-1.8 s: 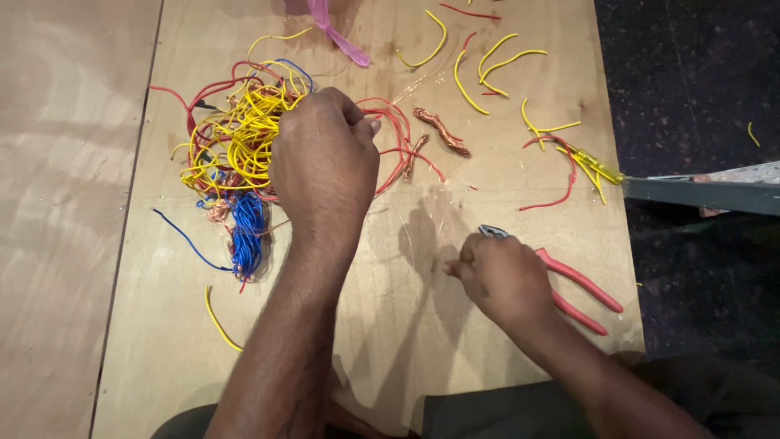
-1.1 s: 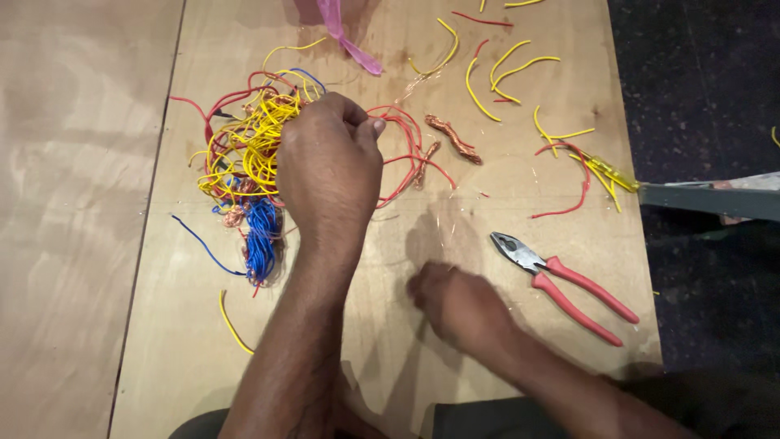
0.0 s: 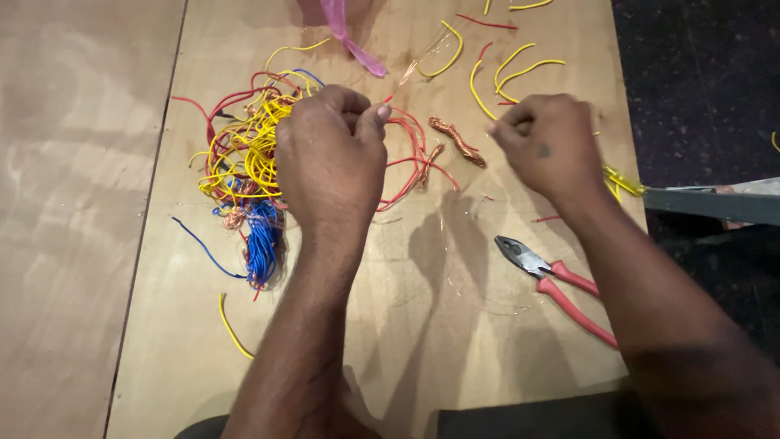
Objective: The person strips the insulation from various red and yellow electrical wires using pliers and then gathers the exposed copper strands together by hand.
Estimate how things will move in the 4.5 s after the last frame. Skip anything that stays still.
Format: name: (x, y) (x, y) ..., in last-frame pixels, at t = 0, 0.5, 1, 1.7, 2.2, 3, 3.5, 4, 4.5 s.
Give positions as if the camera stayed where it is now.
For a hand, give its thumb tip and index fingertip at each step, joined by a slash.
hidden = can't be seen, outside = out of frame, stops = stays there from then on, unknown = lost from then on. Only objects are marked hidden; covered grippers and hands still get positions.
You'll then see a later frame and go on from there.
red-handled pliers: (557, 282) (543, 285) (542, 256) (498, 234) stops
partly stripped red wire with copper strands: (384, 110) (431, 152) (433, 212) (437, 200) (447, 205) (449, 217) stops
left hand: (382, 105)/(364, 114) (429, 146)/(418, 155) (441, 211)/(447, 218) (440, 189)/(444, 194) (450, 201)/(450, 206) (455, 205)/(452, 210) stops
right hand: (492, 119)/(510, 117) (544, 310)/(560, 266) (532, 260)/(522, 276) (489, 262)/(478, 261) (492, 270)/(483, 250) (491, 265)/(479, 236) (492, 271)/(483, 246) (494, 271)/(487, 250) (496, 269)/(494, 259)

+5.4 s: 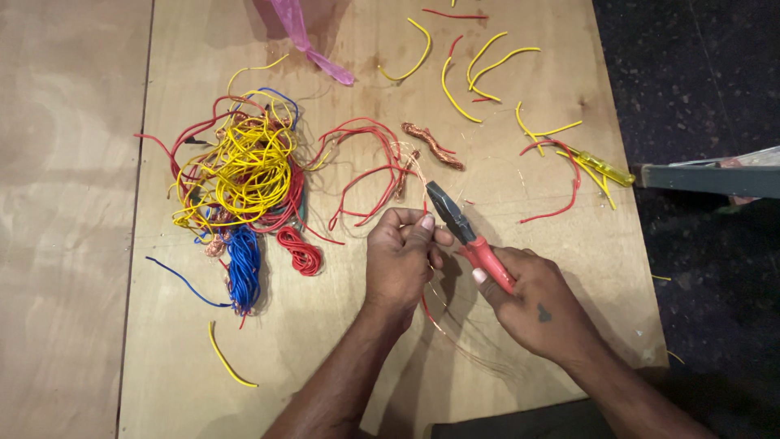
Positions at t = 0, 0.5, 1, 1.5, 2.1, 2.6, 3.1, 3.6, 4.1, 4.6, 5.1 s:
red-handled pliers: (475, 246) (475, 244) (476, 244) (476, 239) (475, 235) (474, 232) (474, 230) (476, 233) (477, 241) (476, 242) (480, 250)
partly stripped red wire with copper strands: (425, 235) (424, 234) (426, 234) (420, 230) (417, 228) (410, 231) (414, 236) (417, 224) (422, 225) (426, 225) (435, 223)
left hand: (429, 219)/(432, 222) (427, 217)/(429, 221) (428, 219)/(432, 222) (425, 216)/(426, 218) (422, 216)/(423, 218) (416, 220)/(417, 221) (418, 224)/(419, 226) (420, 217)/(423, 220) (423, 216)/(428, 220) (427, 218)/(430, 221) (434, 217)/(438, 227)
right hand: (479, 280)/(477, 262) (479, 277)/(475, 257) (480, 278)/(473, 252) (477, 272)/(469, 244) (476, 268)/(468, 245) (471, 267)/(462, 243) (473, 264)/(468, 238) (475, 263)/(468, 237) (479, 272)/(473, 254) (475, 271)/(470, 255) (477, 274)/(469, 275)

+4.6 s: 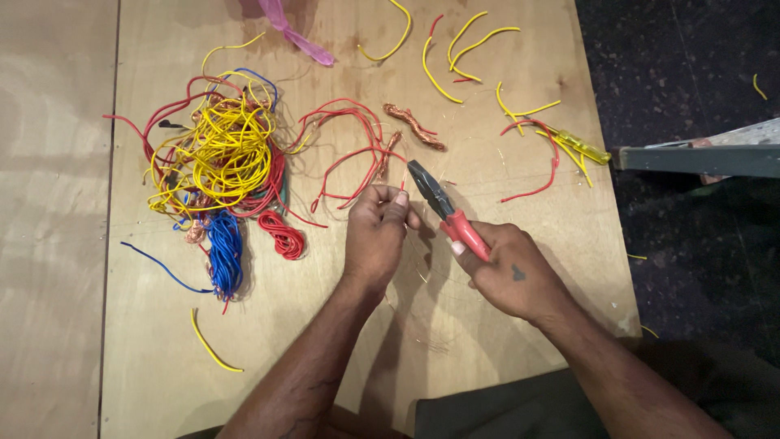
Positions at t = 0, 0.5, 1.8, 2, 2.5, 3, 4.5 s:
red-handled pliers: (452, 219) (456, 228) (474, 217) (472, 220) (458, 217) (455, 220) (452, 222)
right hand: (451, 248)/(446, 233) (453, 252)/(446, 253) (475, 233)/(463, 241) (467, 240)/(459, 246) (454, 238)/(443, 239) (454, 237)/(446, 247) (446, 236)/(434, 236)

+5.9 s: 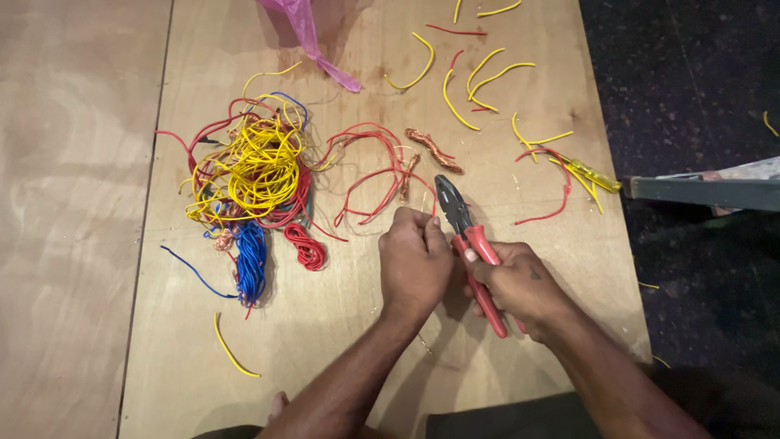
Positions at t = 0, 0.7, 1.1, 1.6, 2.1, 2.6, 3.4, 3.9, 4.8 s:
red-handled pliers: (472, 243) (483, 244) (483, 245) (482, 249) (474, 255) (470, 257) (470, 260) (469, 252) (508, 221)
partly stripped red wire with copper strands: (434, 222) (430, 223) (429, 221) (421, 218) (419, 223) (419, 221) (419, 222) (424, 215) (464, 230)
left hand: (434, 219)/(429, 227) (432, 218)/(427, 225) (431, 217)/(424, 225) (421, 215)/(415, 221) (420, 217)/(415, 226) (420, 217)/(414, 224) (421, 218)/(416, 226) (425, 211)/(420, 219) (467, 231)/(465, 238)
right hand: (469, 256)/(456, 261) (482, 263)/(473, 270) (481, 264)/(471, 259) (476, 267)/(467, 261) (472, 278)/(469, 287) (468, 280)/(463, 288) (467, 284)/(458, 283) (459, 267)/(448, 267) (500, 239)/(490, 240)

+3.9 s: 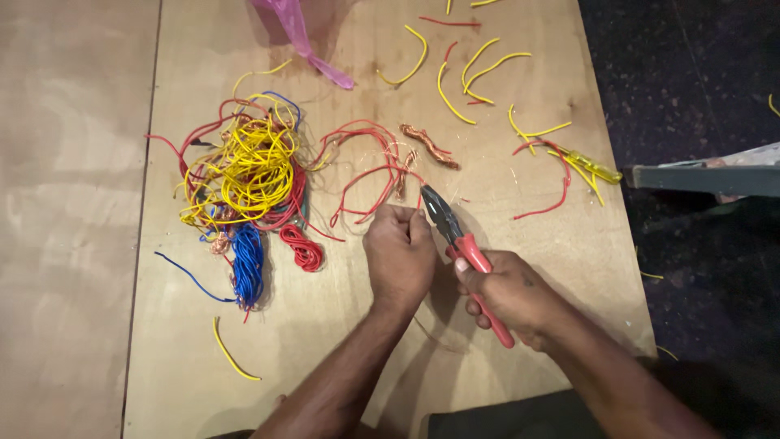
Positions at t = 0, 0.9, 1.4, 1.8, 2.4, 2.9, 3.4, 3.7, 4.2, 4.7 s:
red-handled pliers: (464, 252) (504, 219) (599, 190) (725, 159) (510, 220) (507, 219) (477, 232) (476, 235) stops
partly stripped red wire with copper strands: (418, 216) (458, 231) (511, 267) (404, 231) (400, 204) (419, 207) stops
left hand: (419, 212)/(414, 220) (461, 232)/(460, 239) (515, 273)/(510, 281) (407, 234)/(407, 246) (401, 201)/(398, 212) (420, 207)/(417, 215) (415, 201)/(411, 211) (416, 207)/(412, 215) stops
right hand: (455, 268)/(444, 268) (496, 237)/(486, 239) (573, 190)/(570, 190) (688, 165)/(682, 162) (498, 226)/(494, 233) (495, 255)/(496, 251) (483, 267)/(469, 263) (482, 266)/(474, 267) (479, 265)/(469, 248) (473, 265)/(463, 254)

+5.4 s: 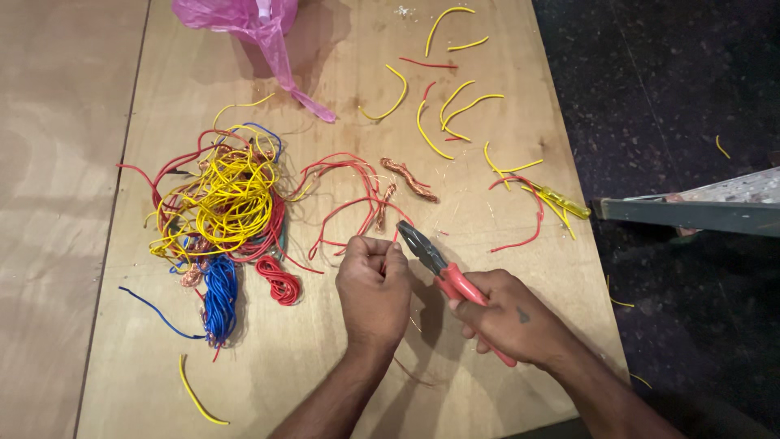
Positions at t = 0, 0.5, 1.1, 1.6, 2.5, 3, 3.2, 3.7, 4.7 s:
red-handled pliers: (451, 279) (506, 234) (598, 207) (494, 252) (467, 272) (466, 275) (469, 279) (498, 247) (620, 221)
partly stripped red wire with copper strands: (394, 248) (416, 248) (344, 228) (347, 226) (398, 241) (403, 243) (404, 244) (436, 259) (323, 219)
left hand: (396, 248)/(394, 253) (419, 251)/(416, 257) (345, 224)/(343, 234) (343, 225)/(342, 233) (398, 243)/(398, 249) (403, 245)/(400, 248) (405, 247)/(402, 250) (437, 260)/(437, 268) (318, 217)/(319, 221)
right hand: (452, 304)/(443, 297) (492, 251)/(483, 241) (582, 212)/(574, 218) (480, 266)/(483, 275) (461, 296)/(460, 279) (458, 299)/(452, 286) (458, 299)/(449, 292) (486, 262)/(480, 255) (627, 245)/(582, 250)

